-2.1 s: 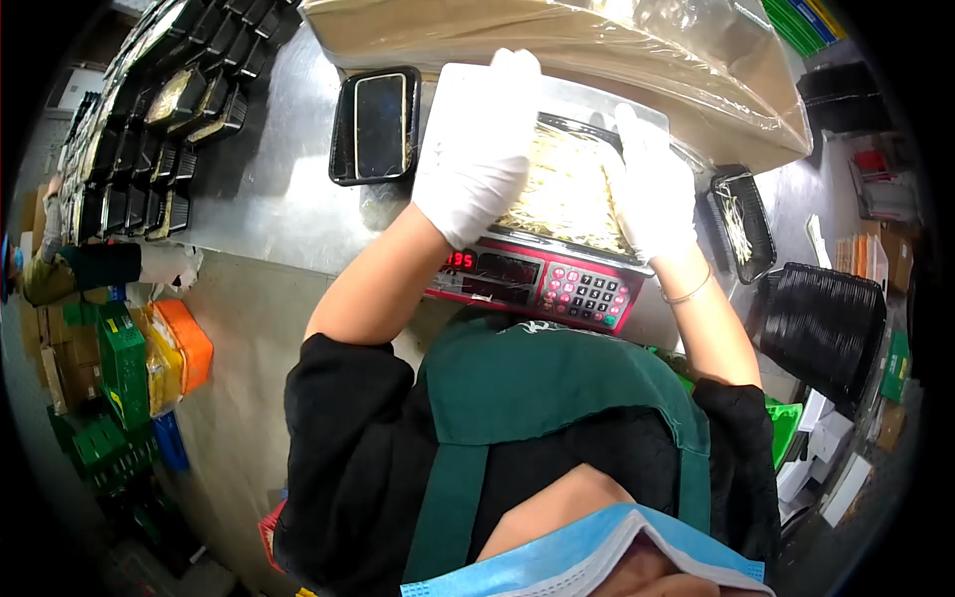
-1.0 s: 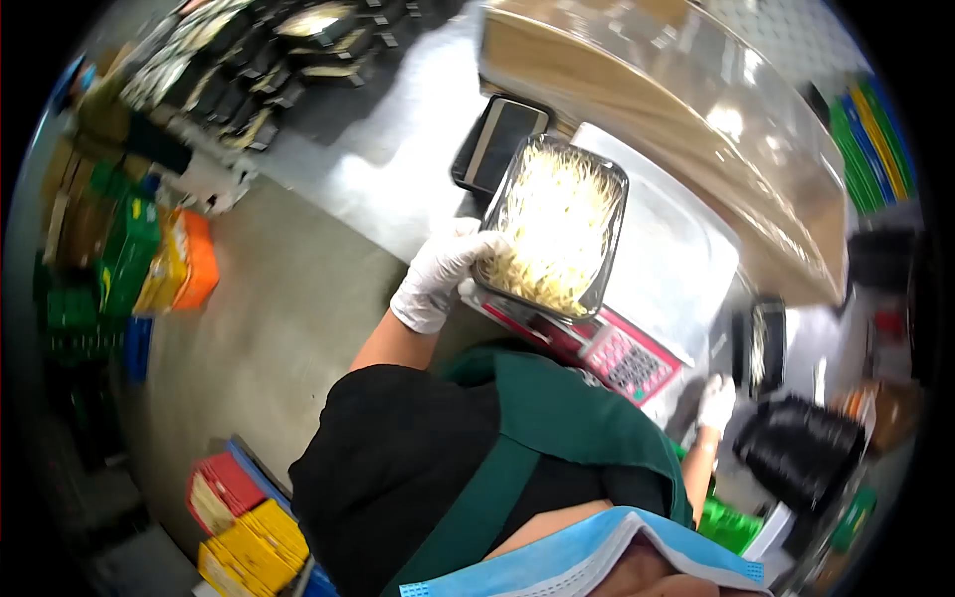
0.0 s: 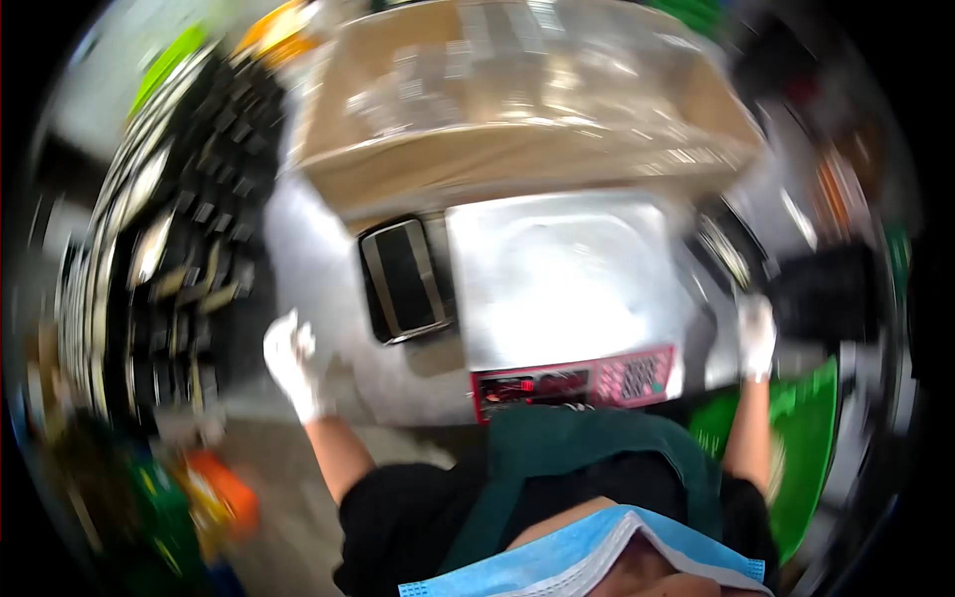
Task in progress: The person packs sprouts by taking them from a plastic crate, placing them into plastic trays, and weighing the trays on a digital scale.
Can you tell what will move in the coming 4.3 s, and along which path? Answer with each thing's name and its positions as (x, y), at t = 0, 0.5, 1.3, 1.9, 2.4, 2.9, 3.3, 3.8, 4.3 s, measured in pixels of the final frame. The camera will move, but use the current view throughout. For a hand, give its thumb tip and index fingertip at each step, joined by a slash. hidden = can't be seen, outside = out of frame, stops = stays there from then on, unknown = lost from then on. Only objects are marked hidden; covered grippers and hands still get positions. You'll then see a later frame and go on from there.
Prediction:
left hand: (290, 321)/(294, 320) (614, 388)/(610, 381) (783, 457)/(781, 449) (785, 456)/(783, 449) (785, 460)/(786, 452) (758, 486)/(774, 466) (730, 487)/(763, 481) (767, 492)/(797, 493) (742, 472)/(746, 461)
right hand: (745, 306)/(752, 296) (809, 402)/(812, 389) (751, 487)/(774, 463) (749, 477)/(767, 453) (780, 521)/(790, 509) (773, 511)/(784, 501) (733, 519)/(758, 495) (771, 524)/(788, 507) (732, 500)/(747, 486)

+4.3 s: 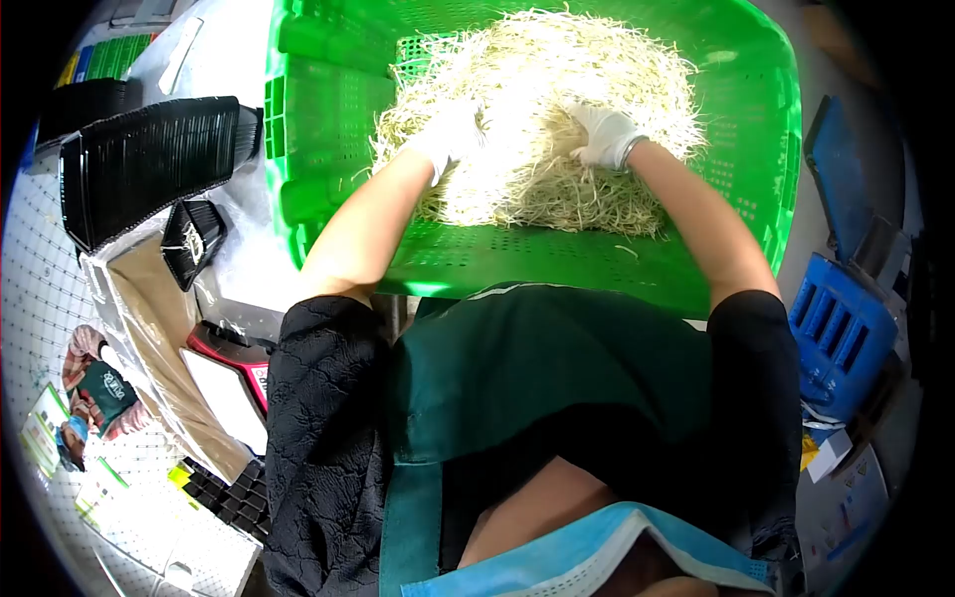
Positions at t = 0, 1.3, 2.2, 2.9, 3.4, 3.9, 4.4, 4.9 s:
left hand: (499, 138)/(492, 116) (498, 191)/(506, 162) (564, 145)/(574, 105) (547, 133)/(558, 99) (479, 185)/(489, 152) (533, 143)/(541, 100) unknown
right hand: (571, 146)/(566, 99) (568, 118)/(561, 99) (553, 180)/(573, 115) (591, 157)/(587, 82) (612, 141)/(594, 100) (531, 179)/(565, 114) (528, 172)/(566, 105) (542, 163)/(562, 123)

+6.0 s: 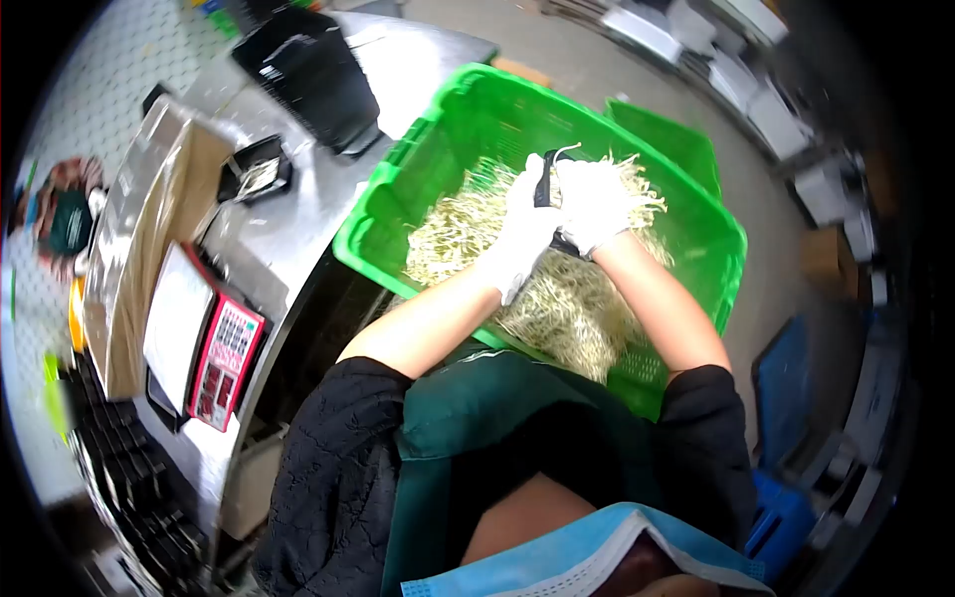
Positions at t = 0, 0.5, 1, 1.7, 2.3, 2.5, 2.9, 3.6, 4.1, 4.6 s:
black plastic tray: (570, 204) (186, 305) (168, 331) (156, 337) (162, 340) (164, 336) (163, 336) (160, 341) (156, 378) (145, 348)
handful of bean sprouts: (604, 194) (174, 303) (161, 323) (149, 333) (157, 340) (164, 331) (158, 335) (158, 345) (150, 373) (138, 340)
left hand: (563, 212)/(555, 161) (178, 347)/(151, 321) (148, 356)/(135, 352) (147, 344)/(134, 332) (174, 348)/(162, 332) (171, 346)/(156, 332) (166, 338)/(149, 324) (162, 347)/(150, 333) (166, 383)/(136, 363) (160, 350)/(136, 326)
right hand: (554, 190)/(566, 187) (167, 346)/(161, 322) (158, 369)/(152, 348) (154, 330)/(129, 318) (164, 329)/(145, 313) (177, 304)/(162, 293) (192, 168)/(195, 164) (168, 338)/(157, 332) (174, 284)/(173, 271) (123, 188)/(126, 180)

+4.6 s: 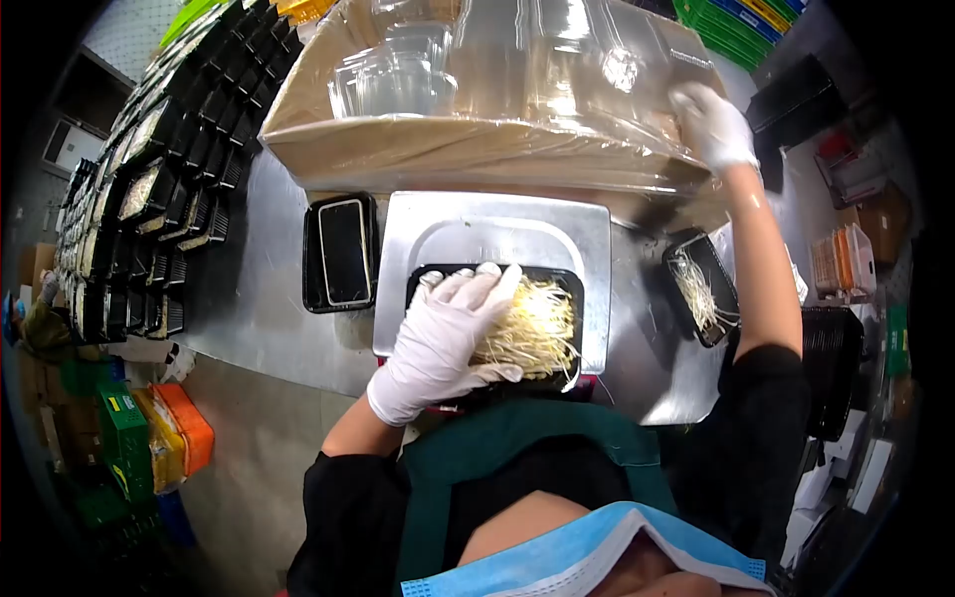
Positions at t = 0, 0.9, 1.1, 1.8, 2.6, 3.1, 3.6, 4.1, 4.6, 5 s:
black plastic tray: (495, 328) (509, 357) (511, 336) (503, 311) (412, 363) (193, 292) (193, 292) hidden hidden hidden
clear plastic lid: hidden (530, 348) (516, 326) (504, 305) (415, 354) (191, 286) (191, 286) hidden hidden hidden
handful of bean sprouts: (515, 325) (513, 352) (515, 332) (504, 312) (416, 361) (192, 288) (192, 288) hidden hidden hidden
left hand: (518, 372)/(516, 277) (487, 365)/(489, 313) (460, 298)/(468, 279) (454, 261)/(456, 226) (381, 366)/(394, 352) (197, 317)/(216, 323) (338, 299)/(322, 274) (723, 515)/(727, 510) (718, 509)/(718, 499) (722, 515)/(722, 502)
right hand: (678, 97)/(678, 90) (652, 304)/(655, 246) (622, 277)/(617, 250) (539, 286)/(548, 239) (514, 374)/(514, 331) (631, 358)/(650, 325) (631, 493)/(637, 475) (697, 563)/(714, 556) (684, 514)/(716, 497) (700, 544)/(721, 536)

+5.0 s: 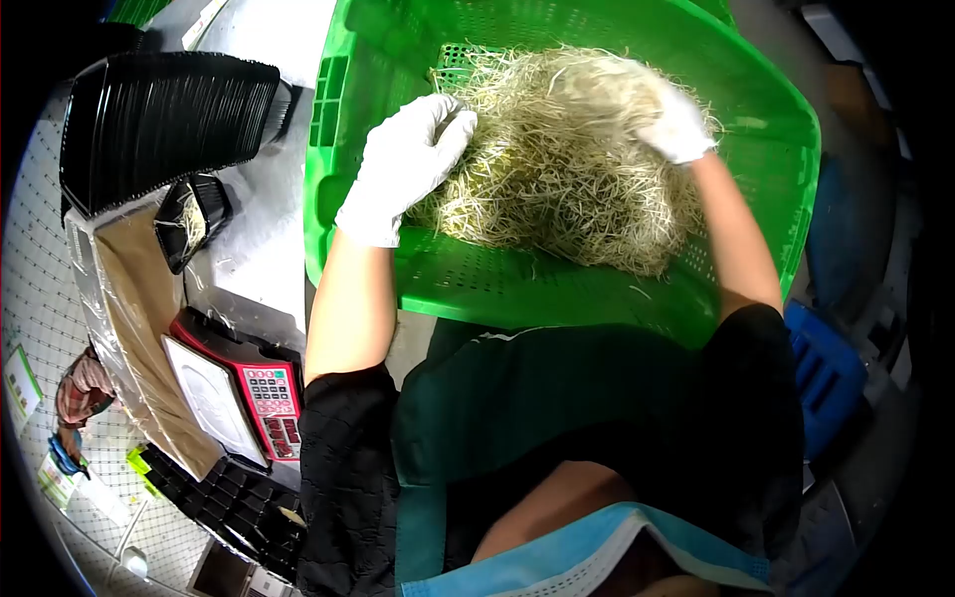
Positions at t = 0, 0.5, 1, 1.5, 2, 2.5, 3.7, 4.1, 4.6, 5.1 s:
left hand: (471, 122)/(456, 111) (509, 199)/(488, 159) (568, 244)/(584, 219) (600, 166)/(628, 109) (588, 206)/(631, 174) (589, 209)/(620, 191) (598, 223)/(640, 222) (621, 203)/(632, 147) (602, 176)/(627, 129) (610, 153)/(616, 140)
right hand: (631, 112)/(629, 65) (701, 142)/(694, 113) (620, 160)/(625, 129) (614, 149)/(610, 132) (672, 190)/(666, 144) (667, 140)/(662, 90) (644, 146)/(660, 104) (650, 145)/(646, 130) (636, 187)/(655, 139) (653, 187)/(653, 150)

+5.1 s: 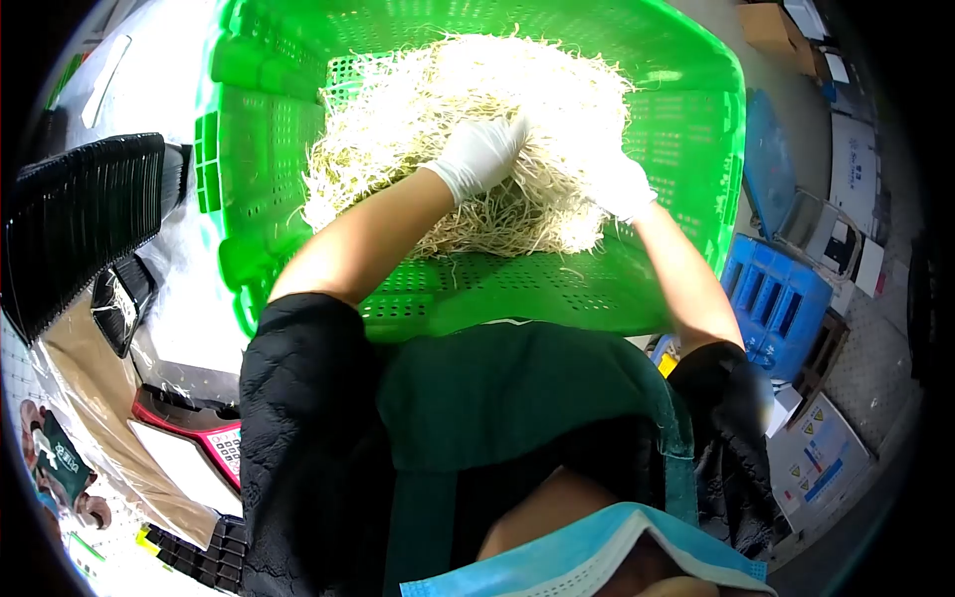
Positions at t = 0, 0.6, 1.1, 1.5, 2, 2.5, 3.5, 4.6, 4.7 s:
black plastic tray: hidden hidden hidden hidden hidden hidden (394, 212) (199, 522) (198, 513)
handful of bean sprouts: hidden (547, 166) (521, 162) (528, 167) (531, 168) (559, 158) (450, 150) (192, 520) (190, 507)
left hand: (511, 140)/(515, 125) (522, 170)/(543, 143) (502, 194)/(502, 151) unknown
right hand: (565, 163)/(559, 126) (571, 141)/(565, 108) (467, 172)/(483, 131) (473, 183)/(482, 144) (496, 191)/(500, 154) (522, 174)/(523, 137) (357, 243)/(354, 181) (212, 523)/(189, 515) (187, 483)/(165, 489)

